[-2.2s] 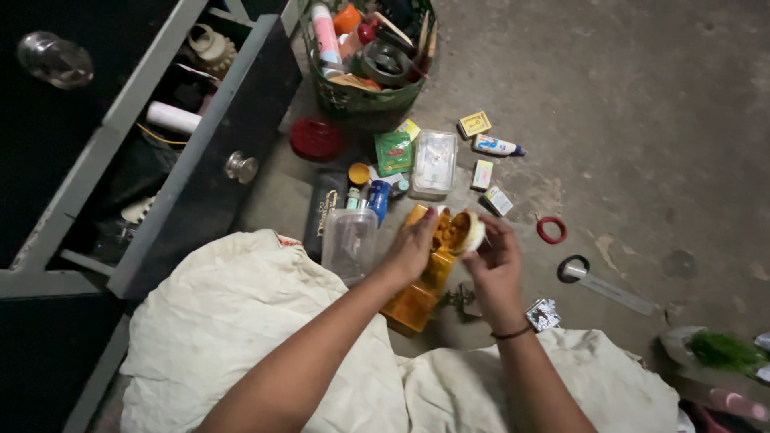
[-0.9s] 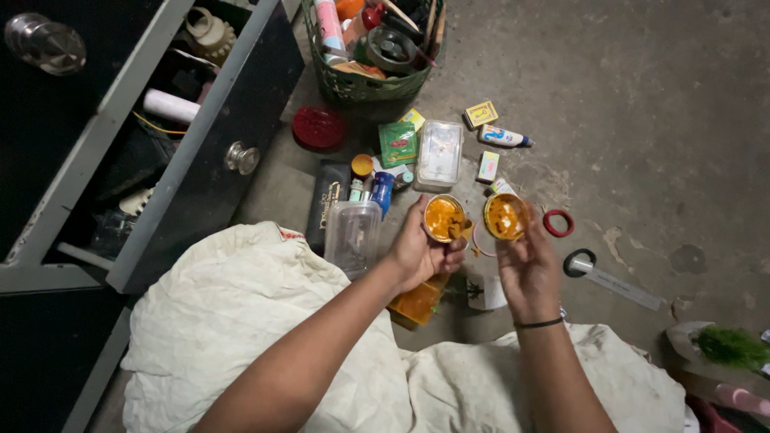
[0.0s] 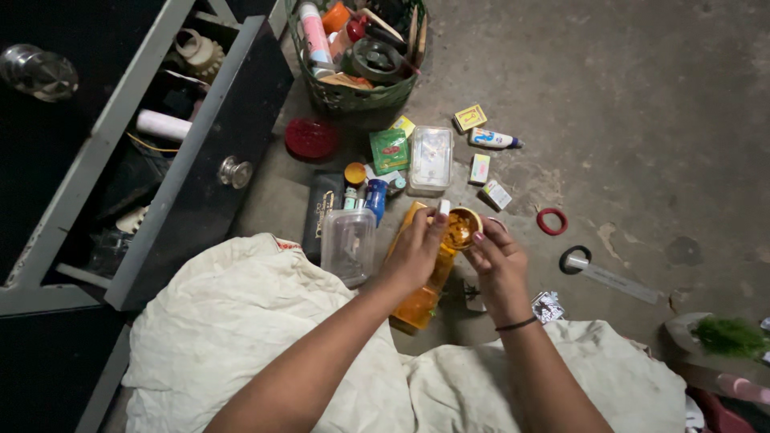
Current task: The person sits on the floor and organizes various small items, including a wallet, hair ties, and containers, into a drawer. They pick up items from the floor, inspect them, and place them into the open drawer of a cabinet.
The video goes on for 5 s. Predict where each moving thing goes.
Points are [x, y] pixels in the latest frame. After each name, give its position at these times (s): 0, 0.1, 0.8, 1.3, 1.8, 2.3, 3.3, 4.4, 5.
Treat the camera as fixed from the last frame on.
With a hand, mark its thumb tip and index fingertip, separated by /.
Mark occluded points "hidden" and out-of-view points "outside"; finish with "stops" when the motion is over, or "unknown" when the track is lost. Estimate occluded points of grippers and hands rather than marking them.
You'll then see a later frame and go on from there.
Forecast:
small white cream jar: [462, 227] [466, 227] [454, 235] [462, 236] [452, 232] [448, 247] [446, 231] [153, 171] [187, 115]
white and blue jar lid: [442, 216] [444, 221] [449, 229] [463, 229] [461, 230] [454, 246] [453, 232] [158, 162] [189, 108]
left hand: [442, 219]/[436, 213] [454, 226]/[434, 209] [461, 251]/[434, 205] [436, 212]/[461, 221] [437, 222]/[457, 207] [431, 228]/[449, 228] [439, 233]/[448, 210] [178, 257]/[152, 230] [174, 259]/[150, 228]
right hand: [479, 235]/[478, 218] [475, 236]/[475, 218] [468, 239]/[455, 223] [486, 228]/[481, 221] [449, 243]/[463, 208] [453, 267]/[444, 229] [446, 250]/[452, 209] [168, 181]/[179, 149] [212, 121]/[209, 111]

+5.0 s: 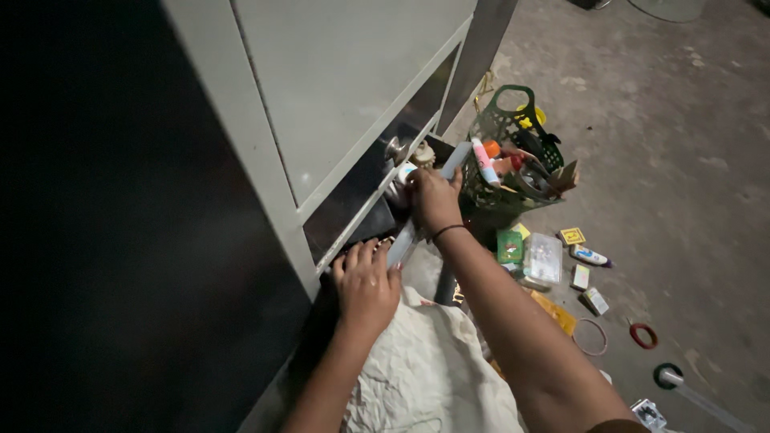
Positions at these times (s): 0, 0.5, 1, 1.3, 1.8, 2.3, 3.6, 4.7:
orange compartment box: [544, 322] [544, 322] [544, 322] [544, 322] [538, 336] [535, 331] [523, 333] [569, 373]
small white pot with plant sprig: [578, 376] [578, 376] [578, 376] [578, 376] [641, 381] stops
left hand: [396, 266]/[386, 241] [392, 264]/[380, 238] [415, 274]/[405, 243] [561, 376]/[533, 336] [551, 406]/[525, 329] [514, 378]/[532, 331] [529, 396]/[510, 330] outside/[568, 349]
right hand: [412, 187]/[411, 181] [424, 212]/[421, 193] [616, 362]/[611, 347] [594, 395]/[614, 356] [616, 380]/[656, 376] [616, 385]/[656, 379] [545, 333]/[566, 308] [596, 350]/[602, 317]

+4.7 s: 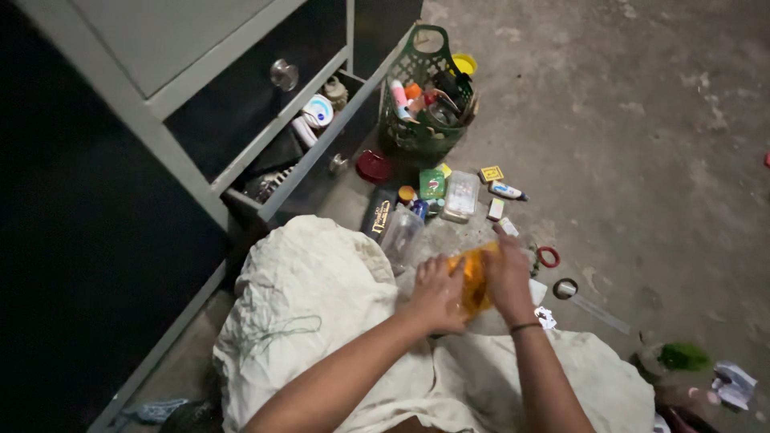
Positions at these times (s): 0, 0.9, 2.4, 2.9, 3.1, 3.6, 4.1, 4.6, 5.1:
orange compartment box: [469, 280] [436, 264] [327, 142] [327, 146] [323, 144] [324, 154] [314, 136] [315, 142] [314, 132]
black drawer with glass knob: [327, 154] [327, 154] [327, 154] [327, 154] [327, 154] [327, 154] [362, 104] [367, 103] [359, 93]
left hand: [465, 323]/[461, 254] [413, 318]/[410, 228] [326, 168]/[295, 147] [323, 191]/[292, 145] [322, 192]/[292, 149] [324, 200]/[285, 152] [326, 187]/[273, 135] [320, 188]/[270, 140] [318, 181]/[269, 134]
right hand: [490, 258]/[497, 232] [449, 222]/[472, 190] [354, 147]/[345, 114] [356, 162]/[369, 124] [372, 167]/[375, 152] [360, 175]/[370, 164] [359, 180]/[372, 169] [363, 177]/[375, 162] [337, 167]/[346, 152]

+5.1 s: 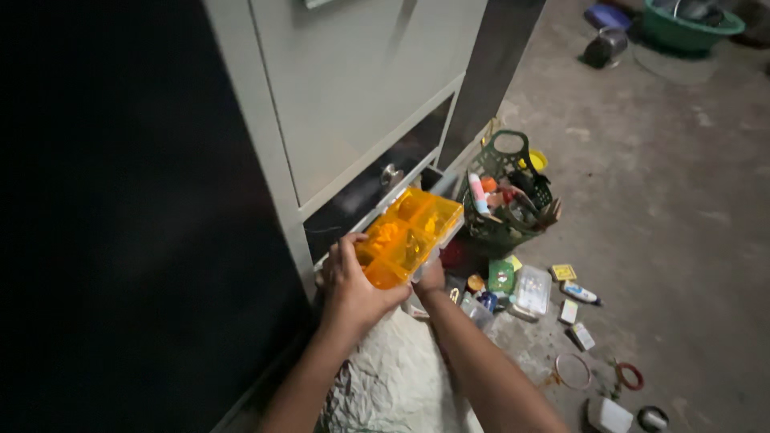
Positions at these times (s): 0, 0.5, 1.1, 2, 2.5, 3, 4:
orange compartment box: [407, 237] [399, 242] [524, 278] [485, 290] [433, 274] stops
black drawer with glass knob: [437, 188] [407, 192] [382, 224] stops
left hand: [405, 285]/[363, 236] [399, 295]/[357, 242] [519, 312]/[457, 264] [486, 321]/[448, 292] [449, 298]/[410, 291] [471, 285]/[456, 271] [463, 285]/[457, 281]
right hand: [404, 251]/[413, 236] [395, 255]/[392, 242] [412, 374]/[404, 362] [489, 425]/[484, 413] [532, 395]/[529, 382] [586, 328]/[593, 313] [558, 311]/[572, 312]

